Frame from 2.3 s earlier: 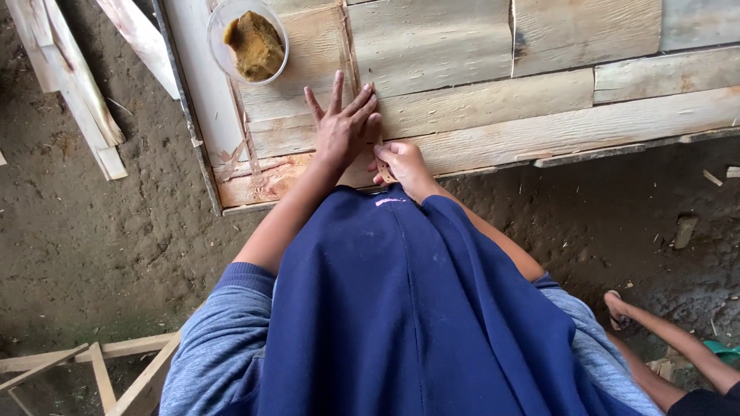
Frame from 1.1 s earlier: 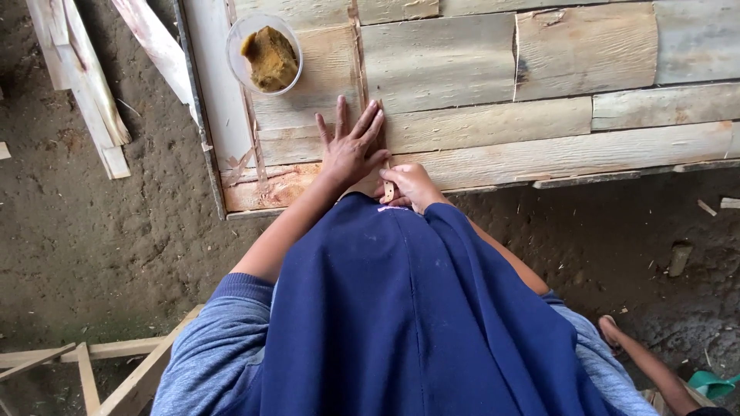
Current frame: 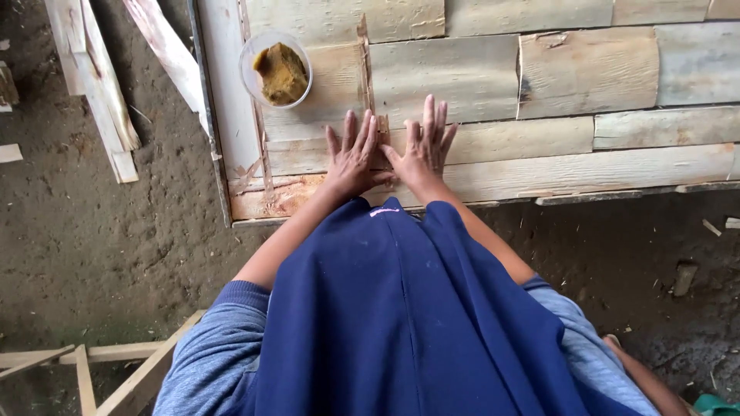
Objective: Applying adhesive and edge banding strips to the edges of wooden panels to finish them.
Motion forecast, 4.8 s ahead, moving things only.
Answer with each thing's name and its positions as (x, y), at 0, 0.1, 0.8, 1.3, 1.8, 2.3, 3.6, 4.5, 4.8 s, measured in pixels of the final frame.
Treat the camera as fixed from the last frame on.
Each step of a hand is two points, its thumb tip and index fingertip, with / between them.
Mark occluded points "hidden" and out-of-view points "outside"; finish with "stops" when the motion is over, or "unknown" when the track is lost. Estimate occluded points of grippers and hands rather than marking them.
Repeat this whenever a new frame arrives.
short piece of perforated brown tape: hidden hidden hidden hidden (398, 165) (330, 123) (249, 75) (270, 76) (275, 75)
left hand: (391, 179)/(375, 118) (391, 179)/(374, 117) (397, 190)/(375, 117) (392, 159)/(379, 114) (405, 160)/(399, 116) (322, 124)/(320, 111) (217, 92)/(230, 64) (250, 106)/(243, 46) (277, 107)/(265, 59)
right hand: (386, 141)/(406, 124) (384, 133)/(404, 116) (382, 121)/(405, 109) (377, 184)/(403, 158) (427, 140)/(411, 124) (333, 116)/(321, 99) (272, 80)/(249, 59) (290, 76)/(289, 57) (292, 74)/(279, 61)

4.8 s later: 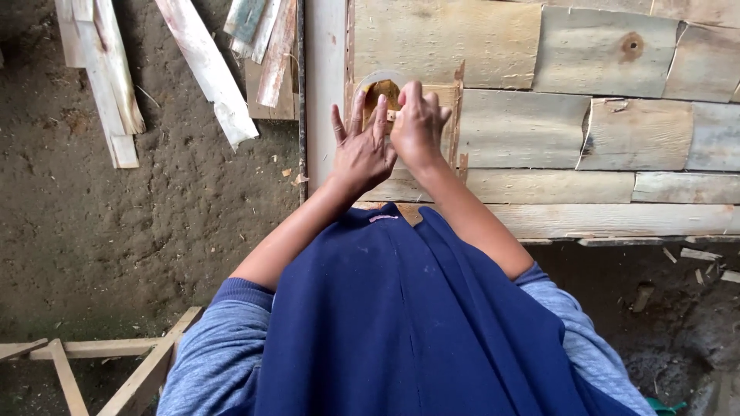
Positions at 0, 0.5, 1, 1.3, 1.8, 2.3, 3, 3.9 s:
short piece of perforated brown tape: (392, 116) (467, 134) (576, 144) (582, 100) outside outside outside outside
left hand: (391, 146)/(384, 99) (456, 113)/(453, 110) (574, 121)/(567, 120) (562, 93)/(567, 65) (512, 34)/outside (524, 31)/outside (541, 14)/outside (546, 12)/outside
right hand: (405, 115)/(401, 104) (476, 130)/(486, 122) (567, 141)/(567, 132) (577, 105)/(571, 108) (566, 11)/(570, 21) (550, 7)/(550, 12) (545, 15)/(545, 25) outside

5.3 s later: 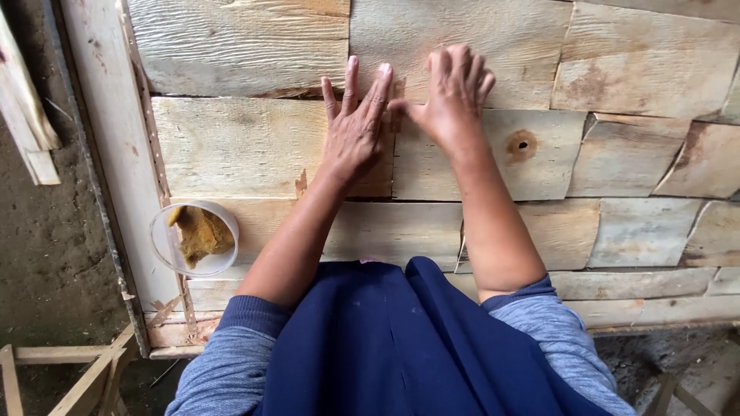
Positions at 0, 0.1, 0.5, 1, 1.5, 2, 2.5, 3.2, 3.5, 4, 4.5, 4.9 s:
large roll of brown paper tape: hidden hidden outside outside (403, 67) (401, 307) (375, 309) outside outside outside (411, 408) (385, 384)
long strip of perforated brown tape: hidden hidden hidden hidden outside (442, 199) (395, 390) (421, 395) outside (492, 415) (461, 411) (507, 397)
left hand: (393, 111)/(387, 67) (393, 114)/(389, 69) (385, 115)/(388, 72) (373, 37)/outside (344, 124)/(363, 97) (347, 335)/(373, 299) (338, 348)/(351, 318) outside/(147, 390) outside outside outside/(392, 414) outside/(366, 385)
right hand: (385, 110)/(434, 67) (388, 123)/(431, 60) (407, 17)/outside outside (384, 172)/(388, 126) (550, 380)/(494, 284) outside (450, 360)/(466, 358) (343, 385)/(334, 388) (518, 334)/(534, 318) (456, 352)/(450, 348) (570, 307)/(609, 307)

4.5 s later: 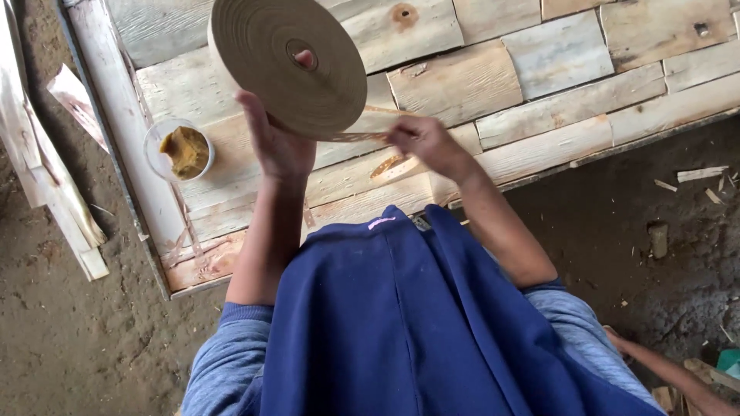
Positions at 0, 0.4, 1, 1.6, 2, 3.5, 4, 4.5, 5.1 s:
clear plastic cup with yellow sponge: (180, 150) (180, 150) (180, 150) (180, 150) (180, 150) (220, 146) (249, 140) stops
large roll of brown paper tape: (291, 60) (265, 45) (286, 68) (251, 90) (236, 103) (165, 77) stops
long strip of perforated brown tape: (393, 150) (443, 149) (438, 141) (399, 159) (407, 137) (359, 105) (275, 98) (273, 118) (249, 155)
left hand: (232, 90)/(266, 44) (221, 81)/(244, 33) (310, 106)/(270, 64) (235, 111)/(242, 84) (175, 122)/(206, 99) (122, 89)/(90, 71) (264, 152)/(267, 108) (234, 181)/(246, 193) (206, 169)/(218, 181)
right hand: (389, 135)/(385, 138) (491, 96)/(507, 64) (317, 165)/(325, 161) (278, 174)/(287, 175) (283, 115)/(305, 108) (233, 130)/(228, 114) (236, 69)/(234, 72) (290, 47)/(298, 17) (267, 176)/(239, 153)

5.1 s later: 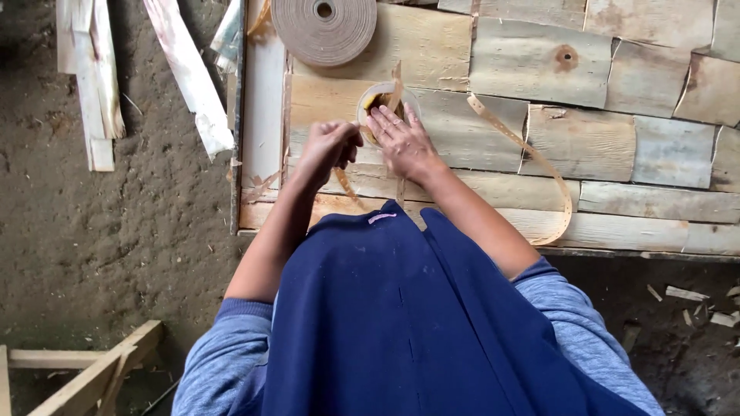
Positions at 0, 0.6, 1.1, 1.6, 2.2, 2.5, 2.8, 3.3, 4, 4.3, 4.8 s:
long strip of perforated brown tape: (376, 125) (346, 112) (481, 111) (491, 169) (469, 101) (464, 98) (461, 100) (462, 103) (463, 108) (465, 111) (464, 118)
left hand: (355, 126)/(359, 142) (349, 120)/(367, 108) (487, 134)/(495, 106) (494, 93)/(511, 103) (476, 30)/(479, 25) (474, 25)/(470, 26) (473, 30)/(467, 27) (482, 45)/(484, 24) (476, 75)/(484, 25) (470, 71)/(491, 43) (480, 94)/(490, 44)
right hand: (380, 151)/(367, 119) (462, 116)/(477, 82) (539, 131)/(529, 125) (544, 113)/(531, 120) (479, 112)/(478, 119) (474, 106)/(472, 110) (470, 105)/(469, 111) (470, 104)/(467, 110) (471, 102)/(469, 112) stops

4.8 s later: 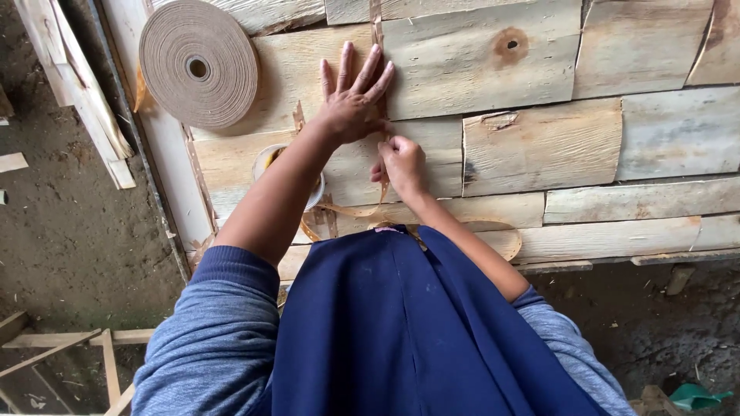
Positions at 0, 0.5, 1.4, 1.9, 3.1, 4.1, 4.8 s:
long strip of perforated brown tape: (385, 150) (385, 175) (379, 167) (375, 154) (388, 200) (299, 184) (276, 160)
left hand: (392, 128)/(394, 64) (392, 138)/(394, 64) (385, 135)/(370, 49) (386, 131)/(375, 49) (388, 91)/(387, 49) (271, 247)/(286, 256) (265, 218)/(272, 225)
right hand: (382, 147)/(380, 160) (383, 144)/(383, 155) (381, 60)/(409, 43) (373, 51)/(407, 21) (397, 138)/(402, 135) (333, 103)/(334, 96) (304, 214)/(268, 186)

